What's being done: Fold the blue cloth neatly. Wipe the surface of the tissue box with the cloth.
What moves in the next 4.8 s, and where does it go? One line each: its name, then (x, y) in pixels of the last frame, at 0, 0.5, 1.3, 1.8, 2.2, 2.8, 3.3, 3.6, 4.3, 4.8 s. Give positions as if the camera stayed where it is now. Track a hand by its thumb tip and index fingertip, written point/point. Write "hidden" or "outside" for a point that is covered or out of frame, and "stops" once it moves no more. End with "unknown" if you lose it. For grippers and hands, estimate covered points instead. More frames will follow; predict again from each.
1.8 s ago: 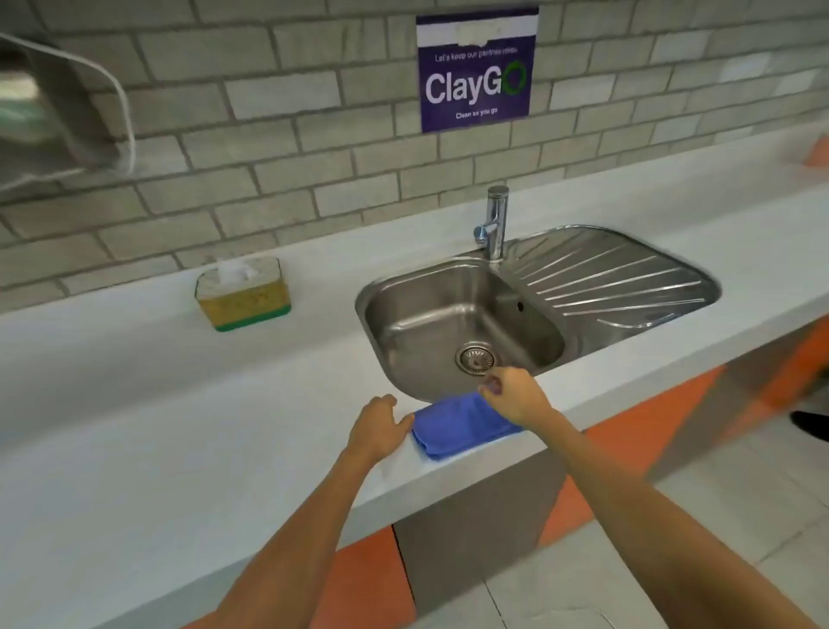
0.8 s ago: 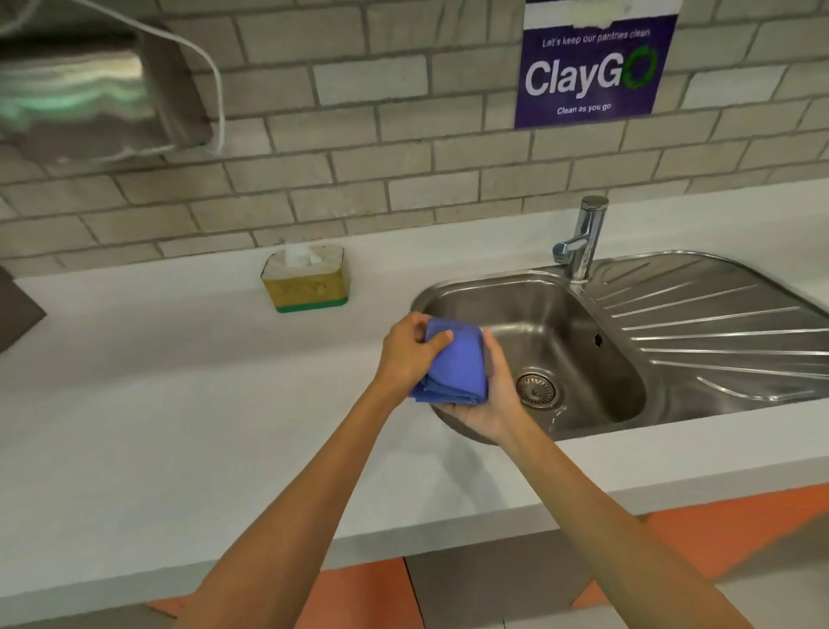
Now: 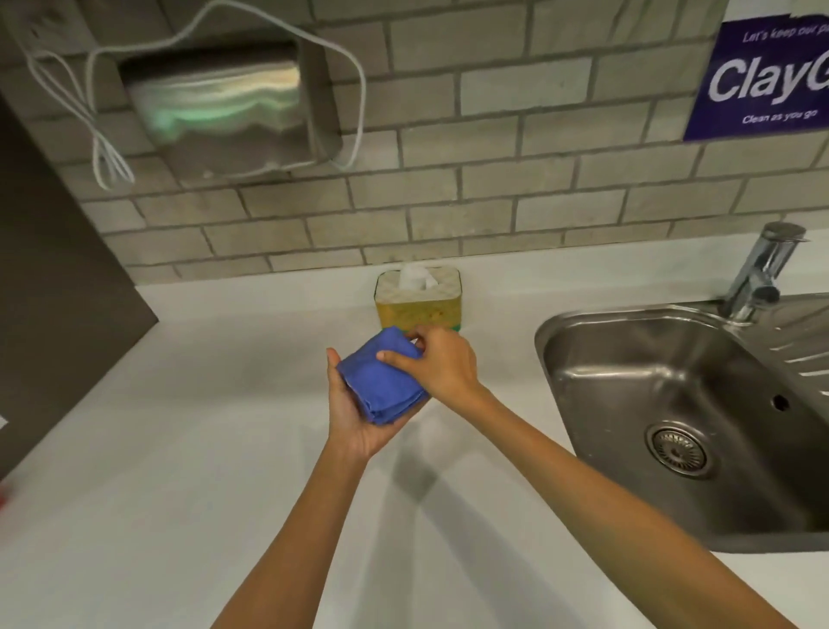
blue cloth: (381, 377) (354, 350) (364, 312) (347, 346) (346, 338) (368, 316) (374, 330) (370, 315) (376, 335) (376, 320)
yellow and green tissue box: (420, 300) (420, 300) (416, 304) (407, 353) (406, 357) (412, 336) stops
left hand: (340, 345)/(408, 346) (350, 339)/(345, 342) (374, 301)/(370, 312) (351, 323)/(349, 348) (354, 315)/(351, 344) (397, 321)/(371, 291) (393, 338)/(382, 316) (400, 317)/(386, 297) (396, 339)/(388, 319) (390, 324)/(377, 304)
right hand: (378, 350)/(399, 357) (463, 293)/(468, 303) (443, 302)/(446, 296) (435, 329)/(455, 320) (438, 328)/(457, 322) (431, 306)/(438, 318) (430, 310)/(441, 315) (429, 317)/(444, 317) (430, 320)/(451, 317) (428, 323)/(455, 316)

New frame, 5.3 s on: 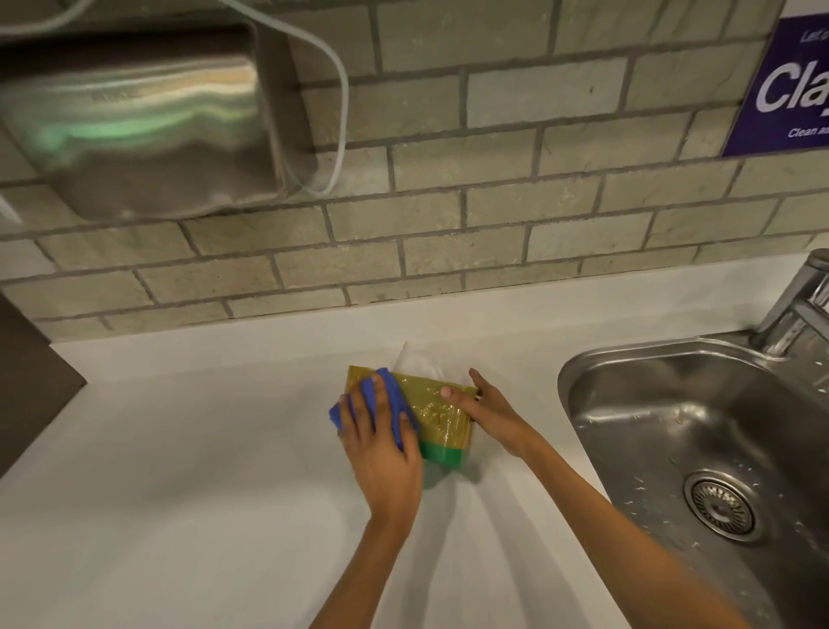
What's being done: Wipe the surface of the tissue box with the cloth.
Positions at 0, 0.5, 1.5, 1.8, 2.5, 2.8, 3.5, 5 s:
blue cloth: (377, 406) (396, 403) (344, 450) (342, 457) (340, 489) (350, 481) (344, 433) (388, 455)
yellow and green tissue box: (418, 414) (410, 409) (398, 412) (397, 420) (406, 432) (410, 433) (426, 457) (435, 449)
left hand: (401, 413)/(376, 383) (418, 408)/(380, 381) (362, 440)/(338, 438) (375, 443)/(329, 439) (345, 470)/(319, 446) (362, 458)/(326, 441) (356, 402)/(358, 417) (418, 472)/(406, 425)
right hand: (437, 389)/(471, 368) (426, 385)/(473, 359) (397, 473)/(410, 420) (393, 500)/(394, 448) (467, 399)/(468, 386) (463, 412)/(455, 400) (470, 404)/(479, 439) (464, 420)/(462, 416)

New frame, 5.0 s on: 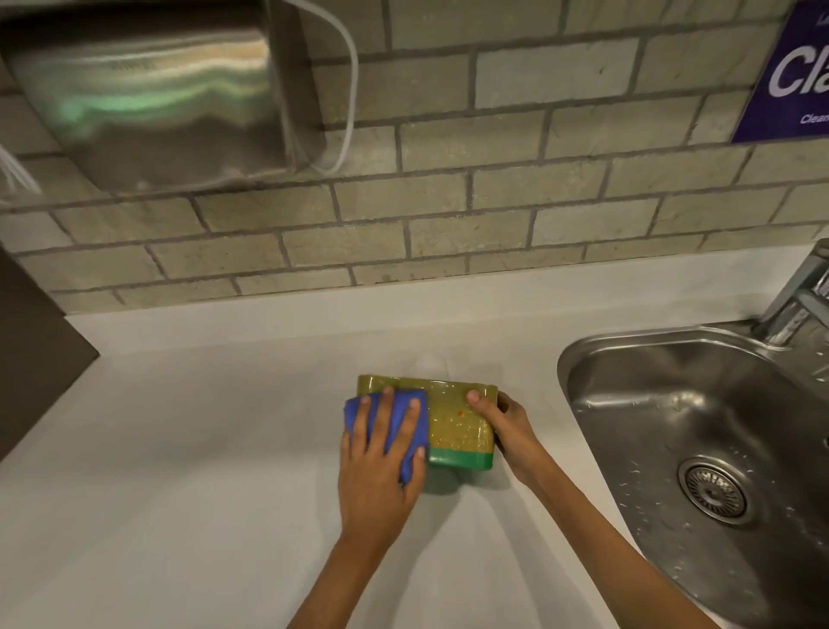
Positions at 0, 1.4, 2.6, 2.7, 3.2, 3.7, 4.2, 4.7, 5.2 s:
blue cloth: (389, 425) (409, 408) (370, 390) (391, 416) (377, 434) (385, 434) (402, 465) (425, 468) (448, 468)
yellow and green tissue box: (434, 421) (419, 400) (416, 389) (411, 390) (411, 391) (418, 381) stops
left hand: (418, 442)/(407, 397) (440, 420)/(416, 385) (377, 391)/(345, 373) (400, 415)/(365, 390) (394, 410)/(356, 402) (394, 418)/(357, 414) (372, 437)/(392, 442) (385, 424)/(408, 441) (398, 487)/(402, 476)
right hand: (463, 395)/(462, 393) (456, 386)/(452, 395) (408, 399)/(462, 370) (406, 407)/(458, 372) (431, 410)/(463, 387) (440, 437)/(455, 416) (413, 451)/(422, 432) (434, 454)/(431, 450) (497, 444)/(488, 437)

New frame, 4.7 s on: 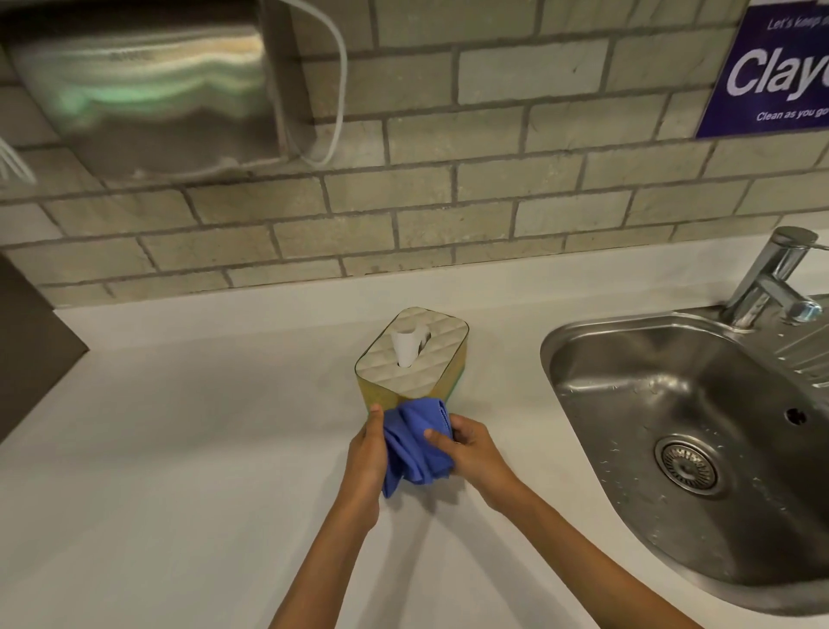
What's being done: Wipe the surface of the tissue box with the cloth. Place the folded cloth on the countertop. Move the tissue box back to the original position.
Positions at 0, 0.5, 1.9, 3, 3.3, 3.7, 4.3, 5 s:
blue cloth: (416, 444) (438, 443) outside outside outside outside hidden hidden
yellow and green tissue box: (412, 359) (412, 359) (412, 359) (412, 359) (412, 359) (413, 362) (406, 326) (405, 317)
left hand: (377, 401)/(399, 419) (390, 462)/(394, 453) outside/(638, 574) (394, 417)/(402, 417) (392, 397)/(402, 400) (378, 370)/(390, 378) (351, 306)/(362, 317) (346, 297)/(350, 310)
right hand: (424, 429)/(421, 427) (483, 417)/(475, 412) outside (508, 360)/(504, 369) (477, 347)/(482, 350) (469, 334)/(479, 327) (444, 322)/(452, 322) (441, 314)/(452, 316)

